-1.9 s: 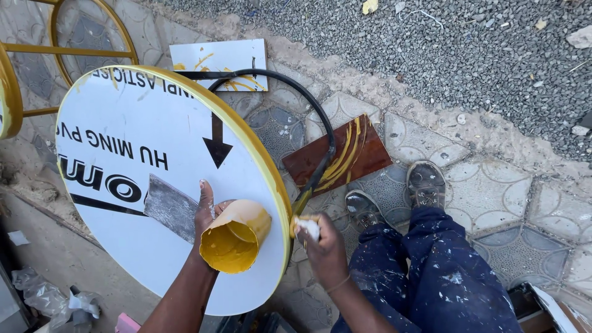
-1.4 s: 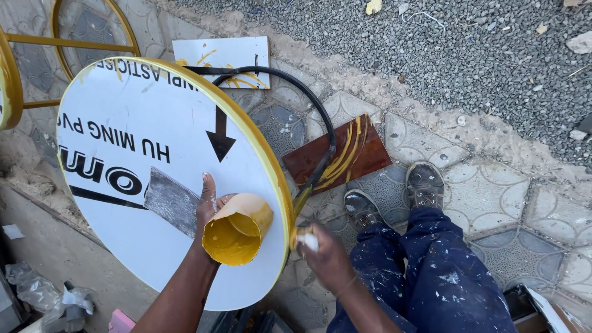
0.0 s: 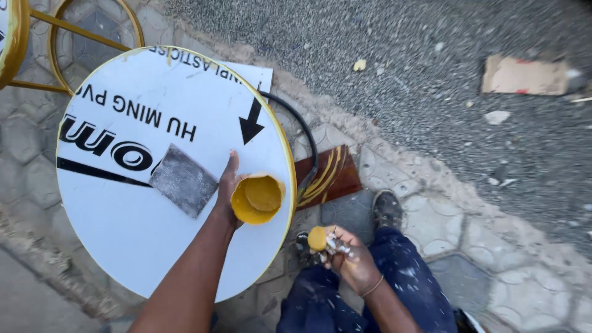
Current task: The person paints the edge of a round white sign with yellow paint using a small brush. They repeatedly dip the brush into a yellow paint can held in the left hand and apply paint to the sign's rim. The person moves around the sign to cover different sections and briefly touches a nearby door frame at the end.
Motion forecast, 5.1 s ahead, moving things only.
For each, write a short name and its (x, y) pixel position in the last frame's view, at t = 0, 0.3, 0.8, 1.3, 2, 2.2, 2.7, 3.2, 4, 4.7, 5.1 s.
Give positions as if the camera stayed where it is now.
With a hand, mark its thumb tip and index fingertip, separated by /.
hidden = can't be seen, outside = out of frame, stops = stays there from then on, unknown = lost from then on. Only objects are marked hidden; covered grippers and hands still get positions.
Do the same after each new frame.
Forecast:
cut-down yellow paint can: (257, 199) (256, 241) outside hidden hidden hidden hidden hidden hidden hidden hidden
yellow sponge dauber with white grip: (323, 240) (331, 320) hidden hidden hidden hidden hidden hidden hidden hidden hidden
left hand: (232, 151)/(275, 172) (223, 205)/(266, 216) outside unknown
right hand: (329, 238)/(320, 235) (343, 327)/(331, 305) unknown

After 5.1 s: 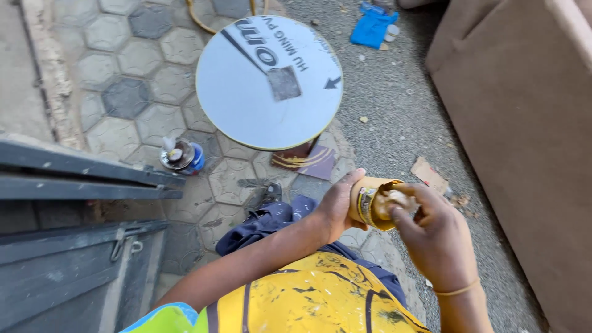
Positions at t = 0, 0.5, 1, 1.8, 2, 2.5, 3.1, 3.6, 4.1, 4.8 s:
cut-down yellow paint can: (376, 203) (358, 191) (363, 193) (375, 195) (377, 195) (378, 193) (379, 192) (372, 181) (355, 162) (273, 95)
yellow sponge dauber with white grip: (389, 202) (375, 195) (383, 215) (401, 216) (397, 215) (408, 217) (401, 214) (400, 197) (402, 195) (324, 164)
left hand: (364, 170)/(381, 191) (338, 163)/(353, 178) (341, 166)/(353, 183) (354, 166)/(363, 177) (356, 166)/(364, 176) (356, 164)/(366, 176) (357, 163)/(366, 175) (350, 155)/(365, 168) (335, 136)/(352, 151) (274, 81)/(289, 98)
right hand: (395, 210)/(395, 195) (388, 196)/(380, 191) (393, 204)/(376, 208) (419, 201)/(394, 210) (406, 203)/(389, 209) (416, 206)/(405, 212) (415, 197)/(404, 219) (424, 197)/(395, 193) (412, 184)/(400, 186) (334, 164)/(325, 161)

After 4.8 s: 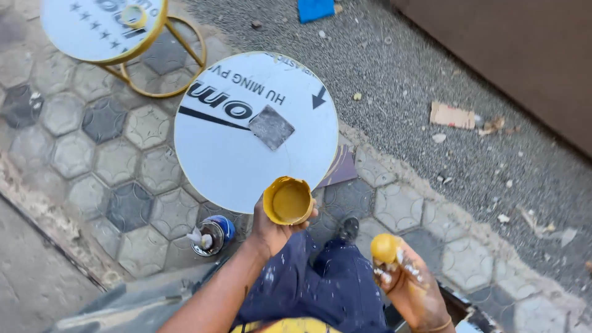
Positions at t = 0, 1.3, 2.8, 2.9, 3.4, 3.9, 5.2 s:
cut-down yellow paint can: (288, 201) (302, 155) stops
yellow sponge dauber with white grip: (387, 250) (334, 175) (326, 183) (315, 195) (347, 141) (324, 188) (332, 166)
left hand: (280, 188)/(305, 191) (314, 137)/(310, 148) (312, 129)/(311, 151) (311, 129)/(310, 151) (311, 129)/(309, 151) (313, 129)/(309, 146) (309, 129)/(308, 151)
right hand: (400, 249)/(383, 241) (335, 174)/(335, 172) (326, 181)/(323, 184) (314, 193)/(313, 193) (348, 139)/(347, 138) (323, 186)/(324, 185) (337, 167)/(332, 163)

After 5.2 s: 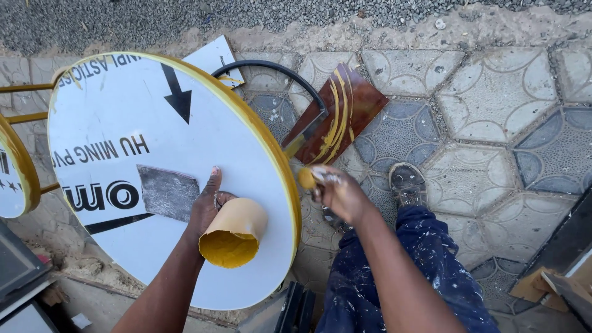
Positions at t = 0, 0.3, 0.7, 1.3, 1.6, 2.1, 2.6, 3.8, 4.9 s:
cut-down yellow paint can: (233, 233) (235, 231) (235, 233) (235, 233) (234, 230) (234, 232) (235, 230) (280, 297) (265, 309)
yellow sponge dauber with white grip: (313, 177) (303, 172) (308, 206) (312, 201) (305, 182) (320, 194) (299, 276) (280, 306) (302, 315)
left hand: (216, 168)/(240, 209) (217, 166)/(239, 210) (217, 167)/(242, 213) (216, 165)/(238, 210) (215, 164)/(236, 212) (215, 168)/(227, 207) (213, 167)/(221, 213) (246, 273)/(273, 262) (231, 282)/(259, 284)
right hand: (320, 174)/(310, 169) (300, 167)/(298, 166) (305, 193)/(299, 198) (315, 198)/(309, 196) (305, 173)/(294, 174) (317, 191)/(316, 195) (293, 276)/(294, 272) (283, 326)/(291, 300) (299, 315)/(302, 294)

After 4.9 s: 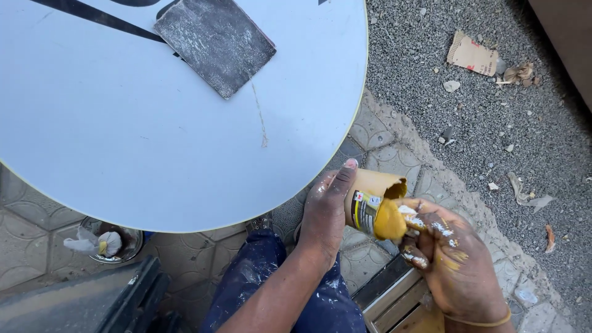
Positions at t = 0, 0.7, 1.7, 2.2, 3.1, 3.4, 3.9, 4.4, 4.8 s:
cut-down yellow paint can: (375, 201) (318, 161) (303, 144) (298, 147) (288, 143) (290, 143) (284, 141) (294, 144) (295, 145)
yellow sponge dauber with white grip: (396, 220) (408, 232) (296, 209) (377, 136) (376, 125) (353, 175) (307, 191) (303, 186) (264, 215)
left hand: (350, 162)/(357, 182) (300, 126)/(309, 140) (311, 131)/(324, 147) (300, 115)/(312, 144) (302, 134)/(303, 147) (297, 130)/(307, 149) (292, 130)/(303, 148) (302, 132)/(309, 148) (304, 134)/(311, 147)
right hand: (424, 209)/(394, 206) (423, 228)/(400, 217) (293, 208)/(293, 204) (374, 127)/(375, 134) (374, 125)/(376, 119) (355, 174)/(344, 176) (304, 196)/(301, 187) (308, 171)/(294, 168) (264, 203)/(266, 207)

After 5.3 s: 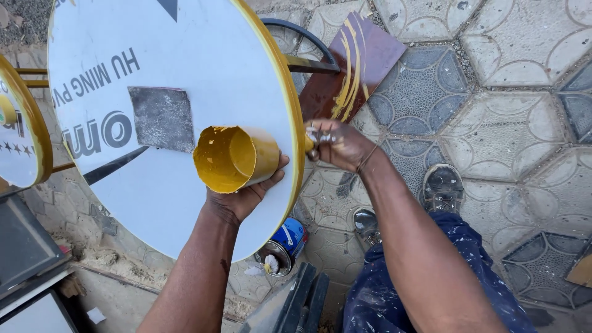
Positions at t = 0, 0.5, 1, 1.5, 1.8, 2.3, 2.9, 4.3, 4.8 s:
cut-down yellow paint can: (236, 159) (234, 162) (235, 156) (228, 154) (217, 162) (208, 243) outside hidden hidden
yellow sponge dauber with white grip: (314, 139) (298, 211) (329, 109) (185, 171) (201, 165) (226, 230) outside hidden hidden
left hand: (234, 145)/(262, 142) (232, 148)/(260, 144) (222, 141)/(253, 136) (188, 146)/(228, 145) (179, 153)/(218, 151) (187, 232)/(201, 239) outside outside outside
right hand: (308, 132)/(297, 133) (296, 202)/(290, 204) (336, 107)/(330, 97) (191, 188)/(184, 153) (200, 171)/(205, 154) (230, 237)/(211, 210) outside unknown

